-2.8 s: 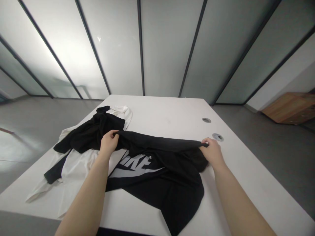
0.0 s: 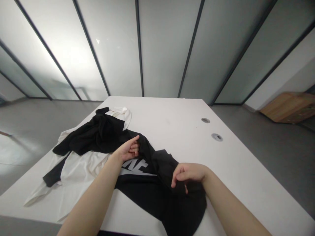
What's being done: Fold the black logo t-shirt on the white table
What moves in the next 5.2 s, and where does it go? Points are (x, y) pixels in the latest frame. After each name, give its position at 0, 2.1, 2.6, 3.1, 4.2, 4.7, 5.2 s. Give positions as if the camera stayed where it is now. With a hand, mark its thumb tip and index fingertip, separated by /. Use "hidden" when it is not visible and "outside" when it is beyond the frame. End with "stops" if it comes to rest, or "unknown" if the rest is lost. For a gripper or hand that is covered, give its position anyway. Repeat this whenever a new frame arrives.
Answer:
black Nike logo t-shirt: (160, 180) (150, 151) (157, 148) (166, 186) (163, 165) (164, 159) (181, 151)
right hand: (175, 179)/(173, 185) (197, 140)/(193, 138) (185, 148)/(181, 139) (203, 144)/(199, 145) (191, 143)/(194, 129) (178, 159)/(174, 149) (192, 147)/(195, 141)

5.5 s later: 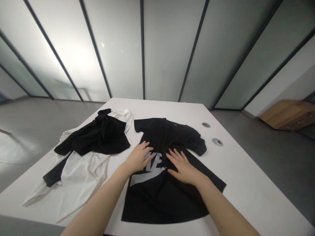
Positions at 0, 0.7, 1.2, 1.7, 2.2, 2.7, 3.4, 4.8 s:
black Nike logo t-shirt: (170, 161) (186, 138) (168, 134) (158, 138) (165, 137) (173, 146) (175, 150) (179, 161)
left hand: (152, 157)/(153, 150) (151, 158)/(153, 151) (150, 152)/(151, 146) (148, 155)/(147, 146) (150, 159)/(148, 145) (152, 153)/(150, 148) (155, 158)/(155, 150) (142, 145)/(140, 139)
right hand: (170, 170)/(166, 154) (194, 135)/(198, 132) (165, 135)/(166, 127) (162, 137)/(159, 129) (176, 138)/(178, 131) (180, 155)/(185, 146) (180, 161)/(180, 150) (169, 166)/(166, 155)

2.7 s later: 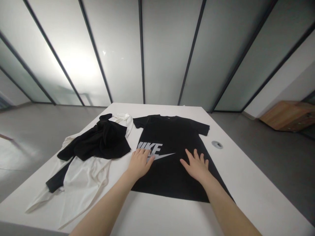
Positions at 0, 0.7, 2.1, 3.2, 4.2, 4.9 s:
black Nike logo t-shirt: (173, 149) (176, 153) (180, 164) (180, 165) (174, 165) (172, 166)
left hand: (154, 157)/(152, 152) (156, 162)/(156, 154) (143, 149)/(141, 143) (156, 163)/(156, 154) (153, 160)/(154, 155) (150, 159)/(149, 149)
right hand: (181, 158)/(186, 149) (181, 164)/(181, 153) (170, 169)/(167, 158) (166, 181)/(160, 171) (187, 171)/(187, 161) (186, 146)/(190, 140)

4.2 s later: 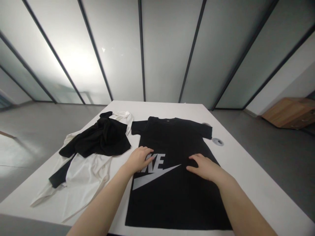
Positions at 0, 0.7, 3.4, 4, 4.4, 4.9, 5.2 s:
black Nike logo t-shirt: (175, 162) (172, 163) hidden (171, 163) (169, 167) (171, 175) (170, 174)
left hand: (154, 157)/(154, 152) (150, 156)/(150, 147) unknown
right hand: (188, 168)/(187, 157) (187, 143)/(190, 137) (184, 139)/(184, 136) (183, 139)/(184, 135) (181, 141)/(185, 136) (182, 142)/(183, 138) (177, 144)/(180, 137)

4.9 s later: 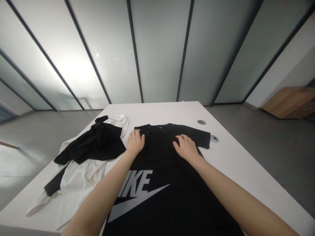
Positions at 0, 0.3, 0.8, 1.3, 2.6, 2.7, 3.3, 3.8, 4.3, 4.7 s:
black Nike logo t-shirt: (165, 177) (165, 176) (161, 169) (161, 162) (157, 150) (158, 146) (157, 147) (157, 150) (158, 153) (159, 158)
left hand: (145, 136)/(143, 134) (147, 135)/(142, 130) (148, 138)/(143, 130) (147, 139)/(140, 133) (149, 147)/(143, 139) (149, 143)/(143, 136) (149, 157)/(144, 147) (153, 161)/(150, 156) (153, 165)/(151, 154) (152, 164)/(150, 159)
right hand: (175, 143)/(176, 138) (171, 145)/(174, 137) (168, 140)/(171, 133) (167, 136)/(170, 130) (165, 151)/(168, 142) (165, 147)/(167, 138) (169, 163)/(169, 151) (172, 164)/(170, 159) (172, 167)/(169, 158) (173, 170)/(170, 165)

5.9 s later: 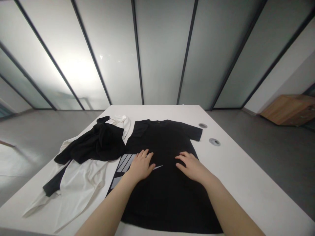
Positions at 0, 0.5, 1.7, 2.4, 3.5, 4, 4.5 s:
right hand: (177, 163)/(175, 158) (177, 163)/(175, 158) (189, 151)/(188, 150) (198, 145)/(197, 145) (197, 141)/(200, 139) (194, 132)/(195, 128) (175, 132)/(173, 129)

